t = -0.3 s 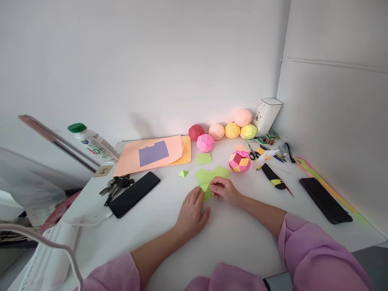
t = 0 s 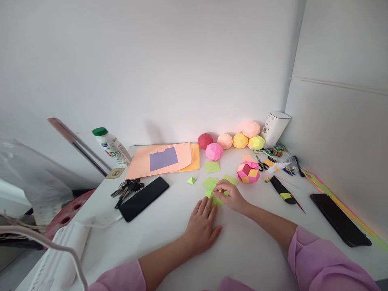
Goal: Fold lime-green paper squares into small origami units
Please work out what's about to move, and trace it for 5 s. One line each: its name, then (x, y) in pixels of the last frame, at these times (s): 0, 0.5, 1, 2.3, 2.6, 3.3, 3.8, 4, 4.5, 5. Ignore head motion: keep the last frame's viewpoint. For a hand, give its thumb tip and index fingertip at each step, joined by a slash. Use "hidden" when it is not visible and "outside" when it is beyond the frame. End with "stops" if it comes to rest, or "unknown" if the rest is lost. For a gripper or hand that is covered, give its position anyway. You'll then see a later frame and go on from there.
folded lime-green origami unit: (218, 192) (193, 179) stops
lime-green paper square: hidden hidden hidden (216, 196) (217, 197) (231, 194) (218, 201) (218, 204) stops
left hand: (221, 225)/(217, 204) (221, 225)/(218, 204) (225, 222)/(220, 200) (208, 211)/(212, 198) (209, 211)/(213, 199) (212, 208)/(218, 211) (215, 204)/(218, 207) (217, 206)/(219, 208) (220, 209)/(221, 207) (219, 208)/(219, 211)
right hand: (215, 193)/(214, 195) (197, 181)/(196, 182) (195, 185)/(193, 177) (218, 208)/(217, 198) (217, 216)/(217, 200) (226, 194)/(228, 203) (222, 212)/(215, 210) (222, 207)/(221, 210) (221, 208)/(220, 208) (220, 205)/(217, 202)

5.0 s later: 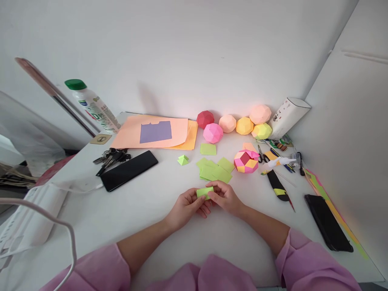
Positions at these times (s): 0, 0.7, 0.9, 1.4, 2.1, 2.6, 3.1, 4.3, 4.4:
right hand: (209, 193)/(207, 188) (209, 192)/(210, 196) stops

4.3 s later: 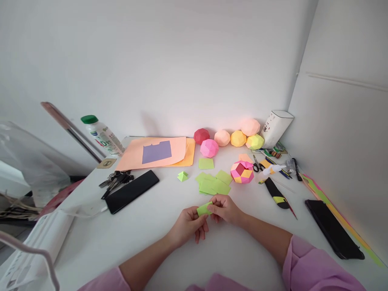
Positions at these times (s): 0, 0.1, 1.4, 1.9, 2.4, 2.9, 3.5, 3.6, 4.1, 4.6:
lime-green paper square: (204, 209) (204, 210) (202, 208) (207, 209) (209, 201) (206, 205) stops
left hand: (210, 214)/(207, 220) (211, 214)/(206, 220) (207, 213)/(203, 216) (210, 216)/(204, 220) (200, 202)/(199, 210) (198, 202)/(201, 203) (204, 207)/(204, 210) stops
right hand: (208, 207)/(211, 209) (208, 207)/(211, 209) (214, 205)/(216, 206) (211, 218)/(211, 216) (212, 207)/(213, 207) (207, 211)/(209, 211) (208, 211)/(206, 197) (208, 216)/(206, 195) (207, 215)/(206, 216) (209, 208)/(209, 214)

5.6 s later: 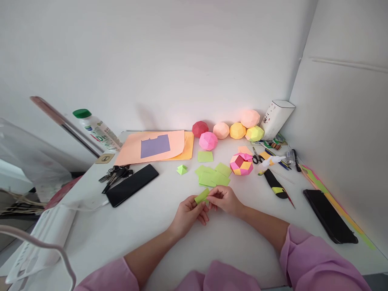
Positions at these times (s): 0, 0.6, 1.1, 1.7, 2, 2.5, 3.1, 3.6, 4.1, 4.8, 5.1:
left hand: (207, 201)/(205, 204) (208, 203)/(205, 203) (209, 203)/(206, 205) (208, 204)/(205, 205) (207, 203)/(204, 204) (209, 204)/(207, 206) (209, 206)/(206, 211) (207, 207)/(203, 210) (208, 206)/(204, 210) (201, 197)/(199, 201) (200, 195)/(198, 203)
right hand: (208, 198)/(209, 199) (209, 198)/(210, 198) (208, 198)/(210, 199) (208, 196)/(210, 195) (208, 199)/(207, 196) (210, 206)/(210, 205) (211, 207)/(211, 207) (213, 203)/(213, 202) (207, 207)/(209, 208) (211, 198)/(213, 199) (209, 201)/(215, 201)

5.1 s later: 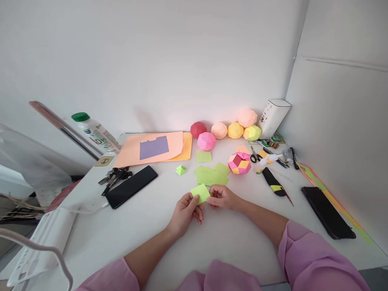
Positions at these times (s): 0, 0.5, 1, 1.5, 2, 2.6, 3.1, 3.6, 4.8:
lime-green paper square: (201, 193) (205, 198) (206, 199) (204, 197) stops
left hand: (199, 195)/(197, 203) (203, 198)/(201, 205) (204, 200)/(201, 199) (201, 196)/(203, 201) (203, 198)/(201, 203) (201, 196)/(201, 198) (198, 193)/(196, 201) (200, 195)/(198, 203) (207, 202)/(206, 204)
right hand: (207, 200)/(213, 200) (208, 198)/(211, 202) (206, 207)/(213, 205) (206, 203)/(208, 204) (207, 201)/(214, 204) (208, 197)/(208, 195) (208, 207)/(205, 201) (207, 210)/(203, 200) (206, 198)/(208, 198)

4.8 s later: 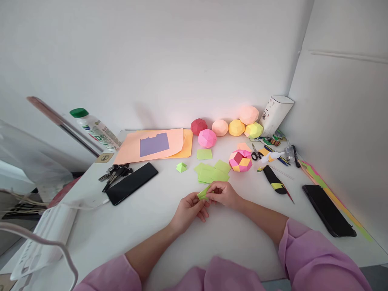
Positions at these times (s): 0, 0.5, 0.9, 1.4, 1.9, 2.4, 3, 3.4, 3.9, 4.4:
left hand: (207, 199)/(206, 202) (208, 197)/(205, 204) (207, 198)/(206, 202) (206, 198)/(205, 201) (207, 198)/(205, 200) (208, 199)/(205, 204) (206, 197)/(202, 203) (207, 199)/(204, 205) (207, 207)/(206, 208) (205, 201)/(202, 205)
right hand: (207, 196)/(209, 196) (207, 195)/(208, 196) (207, 195)/(208, 194) (206, 193)/(207, 192) (206, 193)/(208, 193) (207, 193)/(208, 194) (206, 196)/(207, 199) (206, 197)/(208, 201) (211, 206)/(210, 205) (210, 192)/(210, 193)

